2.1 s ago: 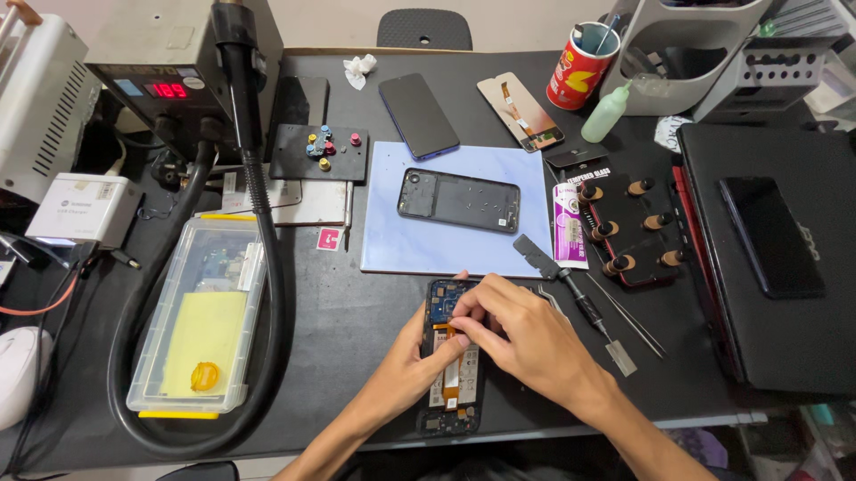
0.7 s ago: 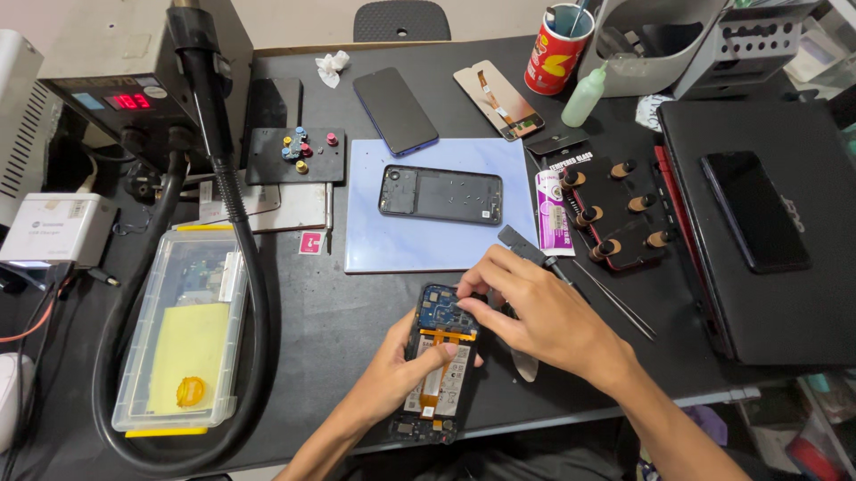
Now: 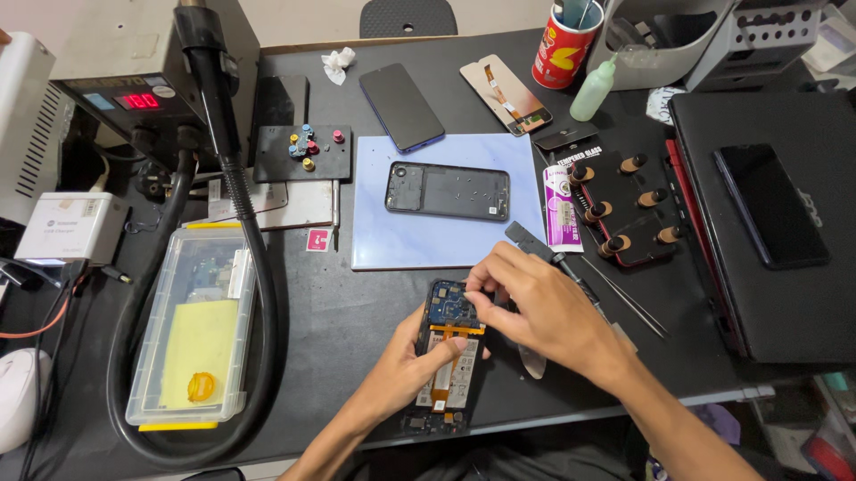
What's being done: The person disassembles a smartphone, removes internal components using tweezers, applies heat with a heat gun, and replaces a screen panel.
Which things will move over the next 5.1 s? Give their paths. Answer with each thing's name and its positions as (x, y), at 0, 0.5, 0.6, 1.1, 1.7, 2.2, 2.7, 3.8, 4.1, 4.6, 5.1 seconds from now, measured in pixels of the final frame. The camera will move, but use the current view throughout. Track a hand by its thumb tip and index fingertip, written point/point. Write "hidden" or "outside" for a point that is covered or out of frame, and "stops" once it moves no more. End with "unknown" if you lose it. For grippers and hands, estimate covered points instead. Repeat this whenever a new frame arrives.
opened smartphone body with battery and screen: (448, 358) (446, 355) (444, 357) (446, 357) (482, 362) (478, 358) (474, 359) (475, 361) (476, 359) (468, 358) (467, 361)
small blue phone motherboard: (455, 305) (452, 301) (451, 302) (454, 298) (487, 306) (483, 296) stops
straight metal tweezers: (626, 297) (626, 297) (626, 297) (619, 291) (612, 286) (630, 290) (587, 343) (577, 359) (575, 359) (529, 391) (545, 388)
left hand: (462, 341)/(470, 313) (459, 336)/(468, 316) (460, 339)/(468, 317) (461, 336)/(465, 281) (505, 345)/(502, 289) (489, 338)/(493, 279) (482, 337)/(491, 295) (484, 340)/(493, 309) (487, 343)/(490, 297) (475, 332)/(483, 309) (432, 304)/(477, 304)
right hand: (472, 302)/(478, 288) (471, 298)/(477, 285) (470, 300)/(477, 286) (593, 261)/(593, 250) (617, 301)/(620, 279) (608, 300)/(606, 285) (562, 348)/(579, 335) (553, 358)/(571, 345) (548, 360)/(565, 347) (520, 369)/(518, 385) (533, 364)/(534, 381)

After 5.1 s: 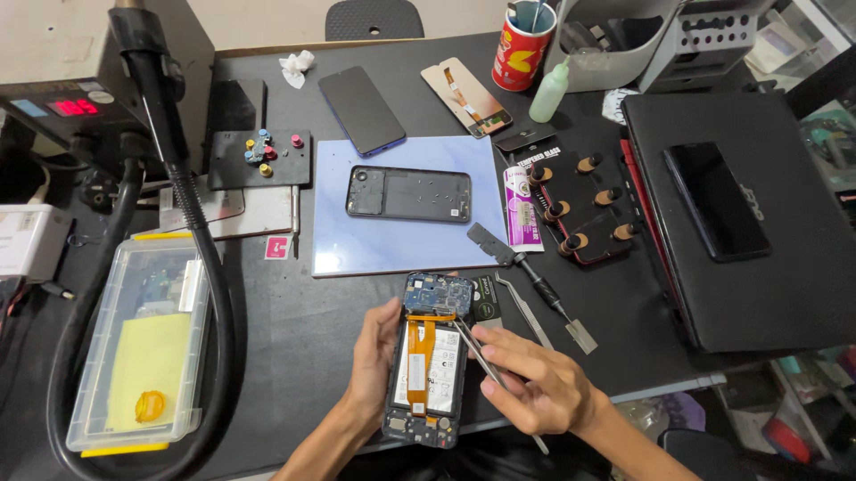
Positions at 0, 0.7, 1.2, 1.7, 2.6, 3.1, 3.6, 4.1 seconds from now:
opened smartphone body with battery and screen: (428, 362) (431, 361) (428, 360) (398, 348) (377, 339) (386, 343) (388, 340) (401, 312)
small blue phone motherboard: (439, 294) (441, 291) (433, 291) (403, 210) (361, 140) (378, 167) (372, 176) (357, 188)
straight metal tweezers: (500, 385) (569, 276) hidden hidden hidden hidden hidden hidden
left hand: (390, 307)/(438, 305) (402, 290)/(461, 282) (395, 294)/(450, 299) (341, 289)/(414, 275) (348, 324)/(395, 268) (390, 315)/(405, 295) (351, 284)/(403, 261) (355, 289)/(386, 269)
right hand: (492, 361)/(490, 378) (566, 289)/(569, 269) (471, 332)/(469, 297) (423, 220)/(423, 212) (392, 133)/(376, 130) (386, 163)/(378, 147) (377, 177)/(377, 151) (412, 225)/(411, 198)

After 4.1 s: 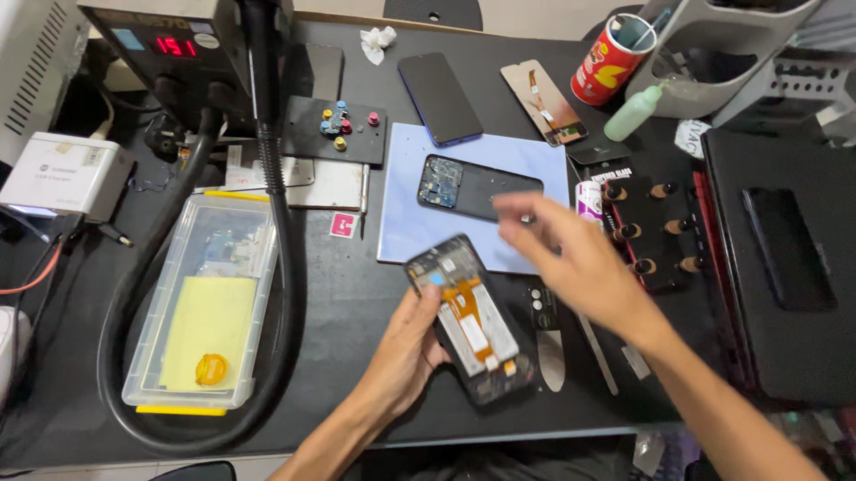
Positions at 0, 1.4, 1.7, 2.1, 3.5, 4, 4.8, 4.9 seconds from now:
opened smartphone body with battery and screen: (469, 321) (450, 322) stops
black heat gun wand with hose: (263, 56) (263, 56) (263, 56) (263, 56) (107, 119) (487, 233) (376, 218) (381, 229)
left hand: (429, 289)/(457, 273) (402, 288)/(416, 279) (387, 226)/(386, 207) (243, 120)/(269, 97) outside/(87, 128) (491, 210)/(516, 199) (354, 201)/(403, 217) (359, 208)/(409, 232)
right hand: (506, 236)/(502, 207) (472, 369)/(473, 314) (470, 358)/(470, 310) (469, 356)/(468, 306) (557, 308)/(560, 291) (543, 317)/(548, 304) (538, 320)/(539, 310) (538, 320)/(537, 310)

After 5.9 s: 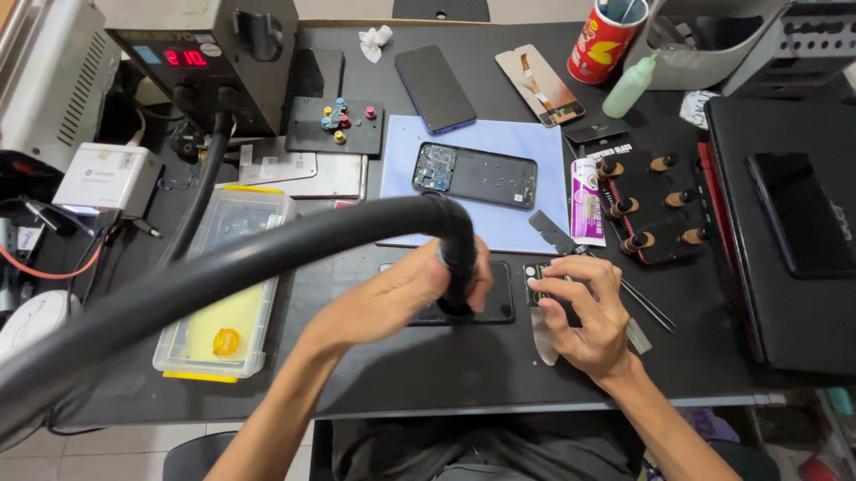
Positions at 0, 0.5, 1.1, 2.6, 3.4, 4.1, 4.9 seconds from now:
black heat gun wand with hose: (456, 261) (529, 257) (429, 269) (399, 211) (530, 208) (382, 221) (346, 269)
left hand: (434, 266)/(479, 281) (510, 262)/(549, 278) (403, 274)/(453, 286) (379, 202)/(422, 210) (519, 200)/(551, 212) (347, 207)/(400, 209) (303, 267)/(370, 266)
right hand: (537, 298)/(541, 283) (553, 299)/(557, 283) (552, 300)/(555, 282) (547, 304)/(548, 286) (573, 304)/(563, 286) (569, 306)/(559, 285) (564, 298)/(556, 281)

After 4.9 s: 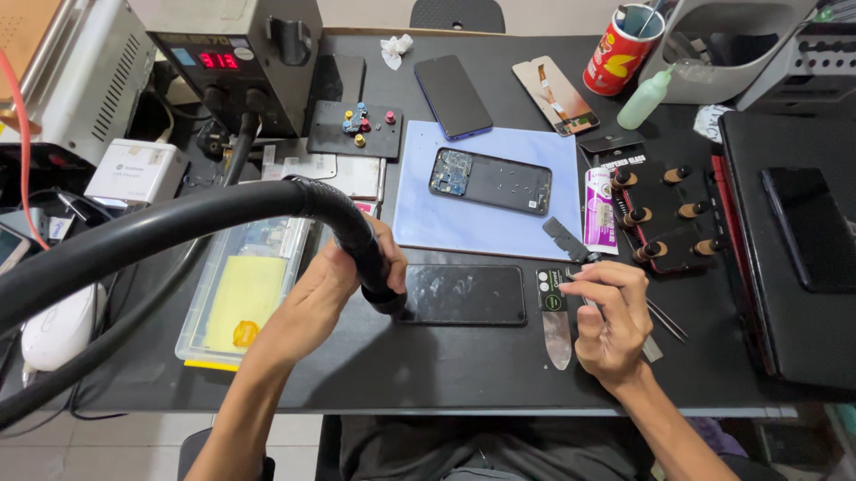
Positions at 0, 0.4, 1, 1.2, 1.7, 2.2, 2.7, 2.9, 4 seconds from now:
black heat gun wand with hose: (368, 261) (381, 265) (521, 262) (560, 259) (511, 265) (387, 275) (374, 239) (385, 223) (506, 206)
left hand: (330, 255)/(390, 259) (351, 265)/(408, 270) (510, 267)/(535, 280) (551, 266)/(570, 287) (499, 270)/(528, 281) (361, 265)/(408, 272) (349, 235)/(395, 239) (360, 216)/(400, 218) (491, 195)/(529, 202)
right hand: (579, 301)/(571, 284) (579, 305)/(570, 286) (589, 308)/(578, 287) (604, 302)/(590, 284) stops

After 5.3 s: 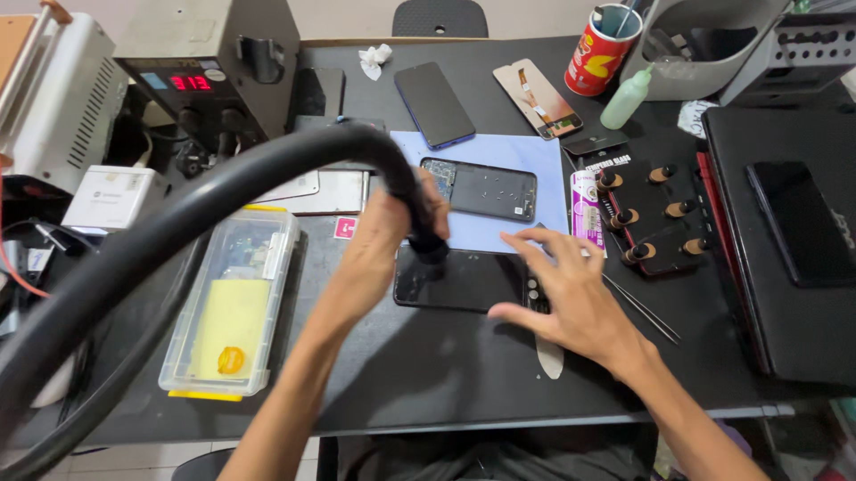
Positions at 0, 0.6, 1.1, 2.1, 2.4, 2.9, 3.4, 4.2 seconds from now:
black heat gun wand with hose: (413, 207) (523, 201) (414, 203) (369, 258) (392, 264) (507, 261) (532, 266) (372, 256)
left hand: (392, 197)/(435, 197) (512, 200)/(544, 206) (391, 191)/(432, 191) (344, 261)/(387, 254) (376, 268)/(410, 262) (493, 270)/(525, 275) (518, 277)/(549, 282) (349, 253)/(389, 248)
right hand: (496, 319)/(509, 240) (570, 296)/(578, 272) (569, 300)/(577, 275) (570, 304)/(576, 276) (570, 306)/(577, 277) (593, 310)/(586, 276) (601, 312)/(587, 277) (585, 295)/(584, 276)

